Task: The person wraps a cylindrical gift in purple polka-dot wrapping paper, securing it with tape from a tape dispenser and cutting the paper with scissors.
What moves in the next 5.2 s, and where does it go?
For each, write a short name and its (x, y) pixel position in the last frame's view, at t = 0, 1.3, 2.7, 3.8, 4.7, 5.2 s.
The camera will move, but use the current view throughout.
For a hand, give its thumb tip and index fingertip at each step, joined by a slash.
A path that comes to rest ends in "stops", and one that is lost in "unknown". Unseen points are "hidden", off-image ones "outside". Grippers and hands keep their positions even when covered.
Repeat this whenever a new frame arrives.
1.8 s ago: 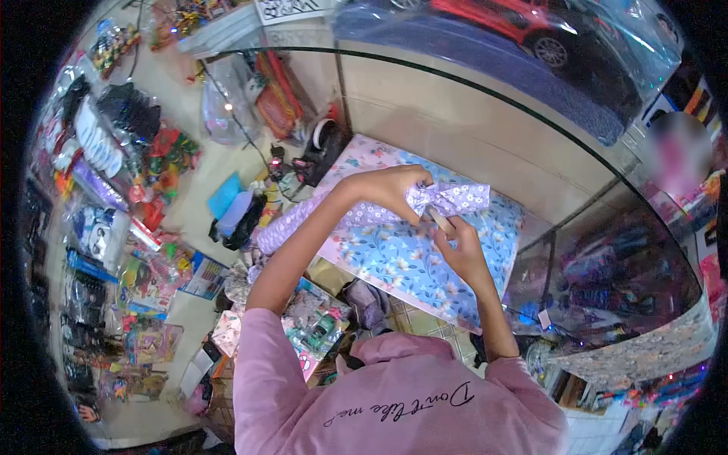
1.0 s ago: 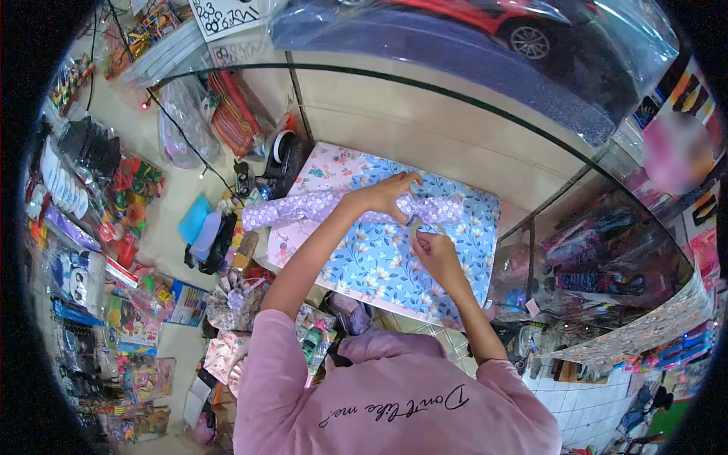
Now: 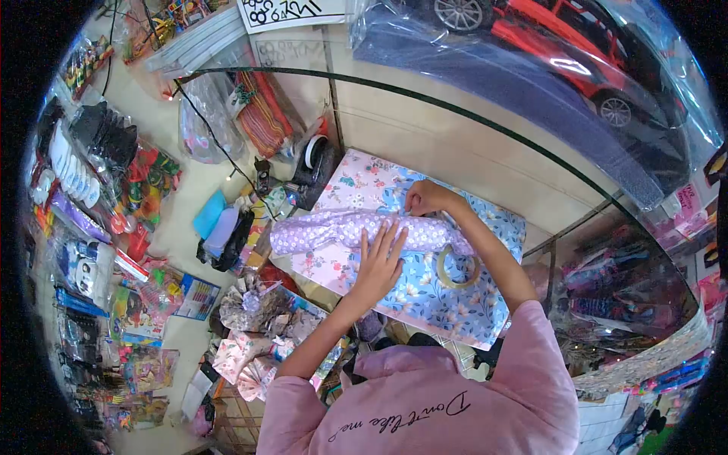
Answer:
gift wrapped in purple patterned paper: (359, 229) (382, 224) stops
roll of clear tape: (458, 266) (459, 271) (453, 274) (455, 285) (472, 289) (459, 281)
green-handled scissors: hidden (472, 266) (482, 253) hidden hidden (485, 272)
left hand: (403, 262)/(405, 231) (449, 278)/(441, 255) (442, 277)/(449, 250) (454, 290)/(450, 267) (490, 302)/(495, 286) (483, 298)/(488, 277)
right hand: (415, 213)/(409, 208) (483, 275)/(475, 265) (484, 261)/(485, 259) (487, 269)/(480, 263) (489, 282)/(488, 278) (504, 285)/(504, 283)

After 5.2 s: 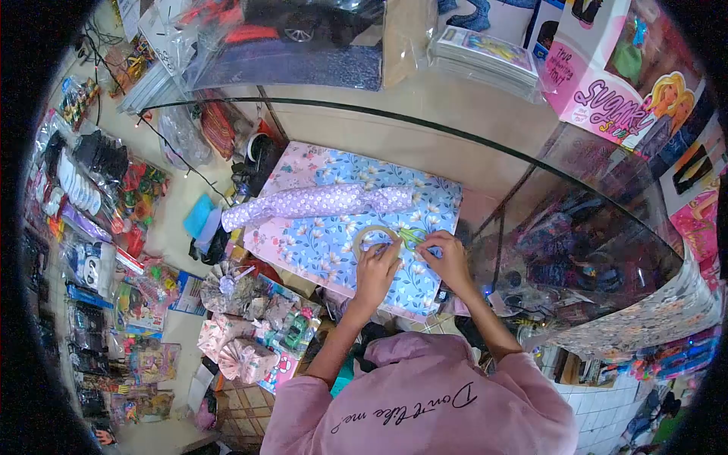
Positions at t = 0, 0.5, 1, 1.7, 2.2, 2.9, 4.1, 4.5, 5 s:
gift wrapped in purple patterned paper: (317, 201) (313, 202) (301, 202) (291, 220) (292, 220) (308, 210) (327, 205) (328, 204) (327, 211)
left hand: (400, 261)/(400, 239) (357, 222)/(366, 183) (347, 205)/(336, 161) (317, 224)/(291, 178) (289, 237)/(248, 185) (256, 161)/(264, 157) (309, 234)/(317, 233) (306, 251)/(322, 252) (314, 246)/(333, 250)
right hand: (424, 248)/(426, 245) (379, 225)/(380, 221) (362, 212)/(362, 200) (324, 212)/(333, 221) (295, 212)/(308, 204) (310, 240)/(319, 231) (306, 250)/(309, 258) (315, 251)/(313, 262) (316, 263)/(344, 267)

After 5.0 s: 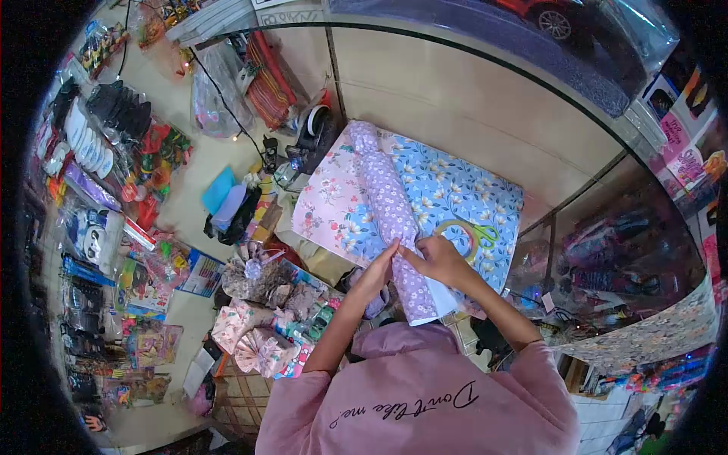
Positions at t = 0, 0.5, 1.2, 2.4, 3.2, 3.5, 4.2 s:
left hand: (392, 236)/(407, 242) (384, 242)/(398, 245) (412, 256)/(420, 258) (360, 279)/(340, 247) (342, 260)/(342, 240) (342, 255)/(342, 243) (348, 254)/(349, 254)
right hand: (400, 256)/(424, 261) (394, 264)/(418, 268) (417, 274)/(425, 273) (364, 251)/(356, 238) (358, 251)/(346, 236) (358, 242)/(353, 240) (361, 246)/(353, 240)

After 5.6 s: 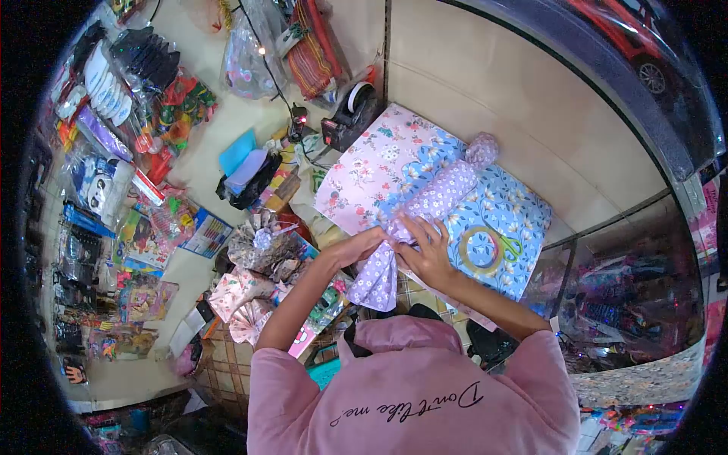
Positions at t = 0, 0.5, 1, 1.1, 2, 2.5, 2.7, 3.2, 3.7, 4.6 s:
gift wrapped in purple patterned paper: (432, 201) (434, 205) (449, 215) (450, 217) (437, 208) (437, 211) (436, 212) (442, 211) (439, 202) (443, 203)
roll of clear tape: (481, 250) (481, 250) (481, 250) (481, 250) (481, 250) (480, 249) (480, 249) (477, 248) (486, 236) (484, 244)
left hand: (387, 236)/(397, 243) (401, 245)/(406, 257) (416, 260)/(413, 268) (415, 262)/(410, 270) (439, 259)/(438, 262) (437, 257)/(444, 263) (434, 256)/(443, 260) (433, 253)/(443, 262) (442, 248)/(441, 258) (493, 277)/(470, 221)
right hand: (400, 255)/(399, 245) (412, 260)/(398, 246) (428, 265)/(421, 260) (430, 268)/(423, 264) (445, 258)/(449, 269) (507, 258)/(501, 252) (512, 264)/(506, 257) (479, 280)/(482, 265) (500, 273)/(503, 260) (504, 286)/(508, 275)

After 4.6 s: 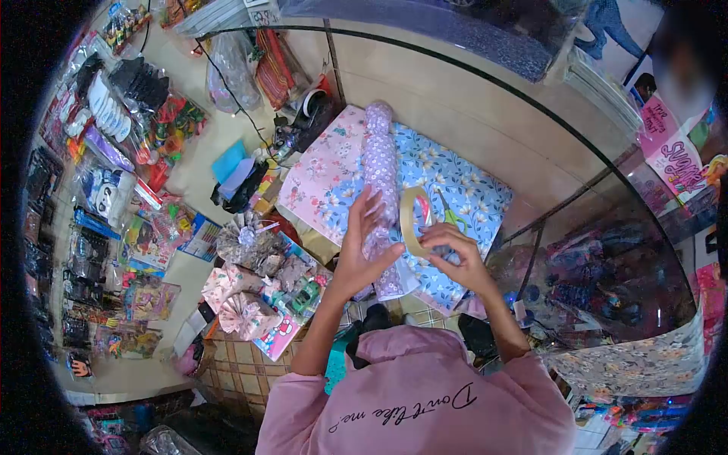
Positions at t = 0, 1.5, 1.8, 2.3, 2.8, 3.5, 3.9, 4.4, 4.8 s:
roll of clear tape: (416, 222) (423, 246) (423, 252) (425, 252) (438, 246) (481, 230) (484, 230) (490, 226) (493, 227)
left hand: (400, 245)/(374, 193) (371, 250)/(372, 232) (389, 259)/(389, 255) (395, 262)/(393, 258) (395, 252)/(397, 252) (387, 232)/(393, 224) (377, 227)/(384, 220) (343, 232)/(347, 233) (359, 240)/(361, 242)
right hand: (427, 259)/(426, 246) (434, 267)/(430, 266) (431, 278)/(430, 268) (435, 279)/(432, 268) (444, 254)/(451, 250) (477, 241)/(483, 233) (489, 246)/(490, 239) (480, 234)/(495, 228) (488, 231)/(495, 230)

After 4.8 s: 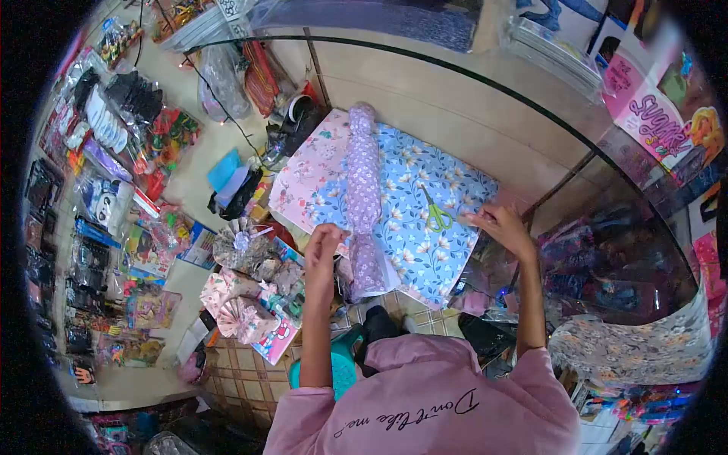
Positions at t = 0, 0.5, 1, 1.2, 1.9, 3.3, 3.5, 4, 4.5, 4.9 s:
roll of clear tape: (478, 218) (462, 218) (469, 214) (471, 213) (475, 216) hidden hidden hidden hidden hidden
left hand: (337, 233)/(340, 236) (322, 230)/(329, 231) (334, 236)/(341, 236) (346, 239)/(353, 241) (364, 241)/(361, 233) (367, 239)/(351, 218) (362, 239)/(349, 222) (377, 242)/(355, 226) (363, 239)/(370, 236) (363, 232)/(370, 242)
right hand: (471, 221)/(479, 221) (456, 221)/(460, 218) (459, 211)/(465, 214) (462, 212)/(469, 212) (466, 218)/(469, 218) (452, 209)/(441, 206) (444, 215)/(436, 212) (438, 220)/(440, 222) (434, 225)/(444, 224) (436, 247)/(445, 242)

